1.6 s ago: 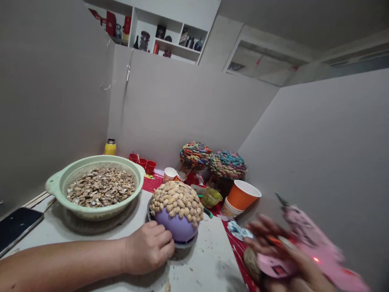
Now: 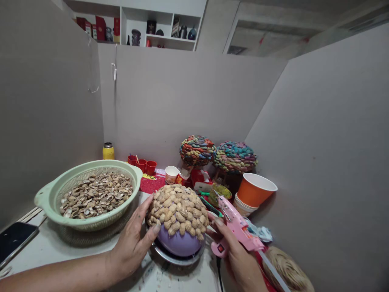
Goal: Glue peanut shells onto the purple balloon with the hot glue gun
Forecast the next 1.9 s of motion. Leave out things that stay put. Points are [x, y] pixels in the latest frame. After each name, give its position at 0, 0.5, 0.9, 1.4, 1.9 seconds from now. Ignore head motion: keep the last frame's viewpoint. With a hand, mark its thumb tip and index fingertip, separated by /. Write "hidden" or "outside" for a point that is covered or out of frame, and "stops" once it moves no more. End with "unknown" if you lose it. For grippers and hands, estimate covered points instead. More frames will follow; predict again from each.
pink hot glue gun: [237, 226] [238, 225] [234, 223] [230, 224] [224, 215]
left hand: [155, 226]/[152, 197] [155, 222]/[157, 196] [151, 203]/[159, 188] [152, 211]/[158, 197] [154, 221]/[156, 199]
right hand: [215, 220]/[209, 212] [218, 217]/[212, 210] [216, 219]/[211, 215] [211, 221]/[208, 219] [209, 213]/[208, 210]

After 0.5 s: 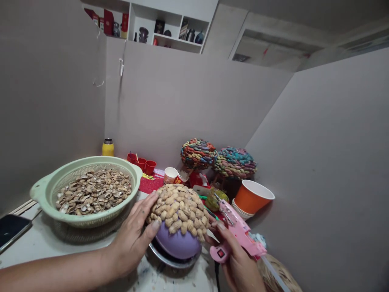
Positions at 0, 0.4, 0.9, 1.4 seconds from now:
pink hot glue gun: [239, 231] [233, 229] [229, 229] [224, 220]
left hand: [155, 223]/[158, 196] [152, 204]/[160, 189] [152, 212]/[158, 198] [154, 222]/[156, 199]
right hand: [218, 222]/[211, 214] [215, 224]/[209, 219] [210, 225]/[206, 222] [208, 217]/[207, 214]

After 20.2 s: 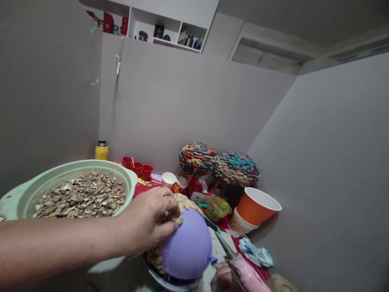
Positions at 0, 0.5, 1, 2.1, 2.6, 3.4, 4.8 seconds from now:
small clump of peanut shells: [177, 220] outside outside outside outside outside outside
left hand: [177, 222]/[178, 222] outside/[194, 289] outside outside outside outside outside

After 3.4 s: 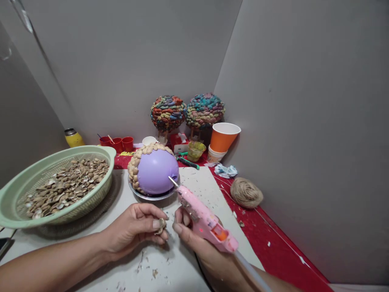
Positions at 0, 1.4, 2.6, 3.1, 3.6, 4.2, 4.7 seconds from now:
pink hot glue gun: [204, 217] [207, 228] [205, 208] [209, 204] [202, 214] [195, 225] [200, 217]
small clump of peanut shells: [161, 227] [162, 218] [162, 219] [159, 213] [154, 205] [168, 228] [173, 224]
left hand: [164, 225]/[166, 220] [164, 218]/[162, 215] [163, 225]/[160, 215] [156, 215]/[161, 207] [153, 209]/[153, 201] [174, 231]/[166, 224] [173, 233]/[171, 222]
right hand: [175, 221]/[177, 220] [174, 232]/[176, 217] [180, 213]/[183, 214] [187, 207]/[188, 211] unknown

